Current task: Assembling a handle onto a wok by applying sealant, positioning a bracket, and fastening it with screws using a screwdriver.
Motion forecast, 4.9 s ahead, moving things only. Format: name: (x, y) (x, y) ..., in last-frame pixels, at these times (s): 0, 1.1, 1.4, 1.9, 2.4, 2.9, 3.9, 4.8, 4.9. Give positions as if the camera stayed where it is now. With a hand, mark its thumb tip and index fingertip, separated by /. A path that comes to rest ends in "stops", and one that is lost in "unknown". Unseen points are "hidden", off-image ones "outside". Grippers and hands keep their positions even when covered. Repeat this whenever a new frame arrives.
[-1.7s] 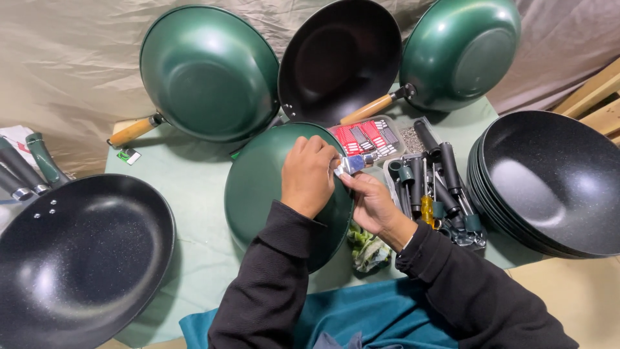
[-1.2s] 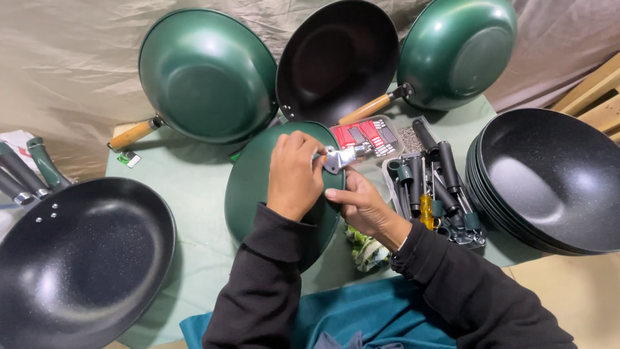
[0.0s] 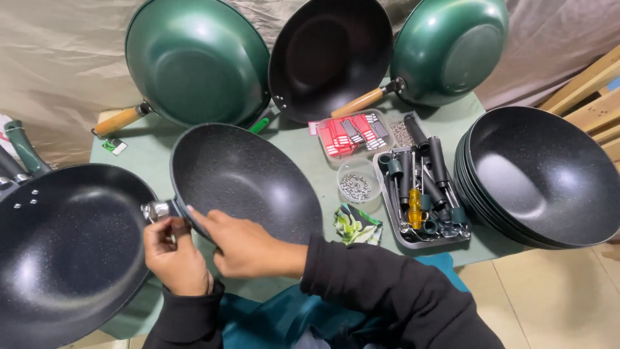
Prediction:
small green wok with black speckled interior and metal bracket: (247, 192) (253, 194) (256, 196) stops
left hand: (177, 221)/(173, 222) (190, 233)/(182, 240) (206, 220)/(191, 229) (209, 232)/(197, 231) (209, 230)/(198, 231) (209, 231)/(199, 233) (200, 242)/(197, 239) (191, 244)/(180, 244) (190, 241)/(183, 238)
right hand: (218, 254)/(187, 205) (218, 275)/(206, 249) (258, 209)/(246, 201) (348, 168)/(346, 167) (345, 179)/(345, 176) (345, 181)/(345, 179) (348, 176)/(349, 178) (339, 165)/(343, 163) (302, 174)/(305, 173)

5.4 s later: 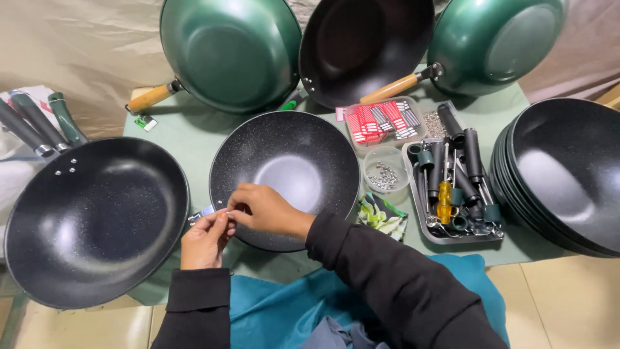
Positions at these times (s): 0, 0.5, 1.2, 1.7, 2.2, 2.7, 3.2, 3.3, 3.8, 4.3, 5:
left hand: (225, 215)/(224, 210) (221, 219)/(222, 217) (221, 226)/(223, 227) stops
right hand: (230, 214)/(234, 212) (228, 221)/(230, 219) (232, 213)/(229, 212) (230, 217)/(228, 213) (230, 217)/(232, 214) (229, 233)/(227, 214) stops

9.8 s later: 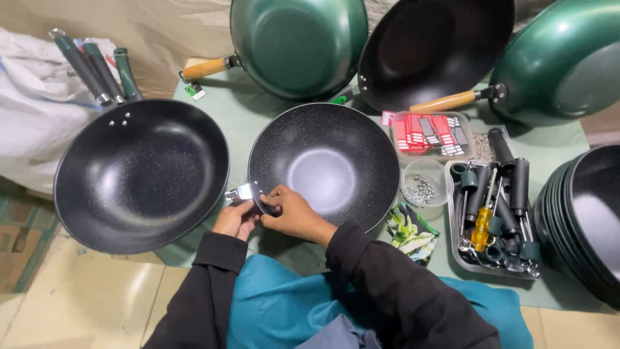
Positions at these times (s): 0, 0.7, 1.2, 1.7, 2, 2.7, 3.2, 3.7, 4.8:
small green wok with black speckled interior and metal bracket: (324, 173) (322, 172) (323, 173) (322, 173) (324, 173) (324, 163) (329, 137) (326, 157) (324, 158)
left hand: (256, 199)/(255, 202) (256, 203)/(254, 204) (256, 203)/(254, 205) (256, 202)/(256, 204) (257, 204)/(253, 205) (279, 161)/(273, 162) (347, 117)/(357, 113) (366, 117)/(374, 120) (385, 156)/(383, 150)
right hand: (264, 217)/(261, 198) (263, 217)/(260, 198) (266, 224)/(261, 197) (268, 223)/(262, 200) (275, 221)/(264, 199) (293, 189)/(281, 160) (368, 146)/(366, 121) (383, 144)/(377, 127) (383, 175)/(384, 159)

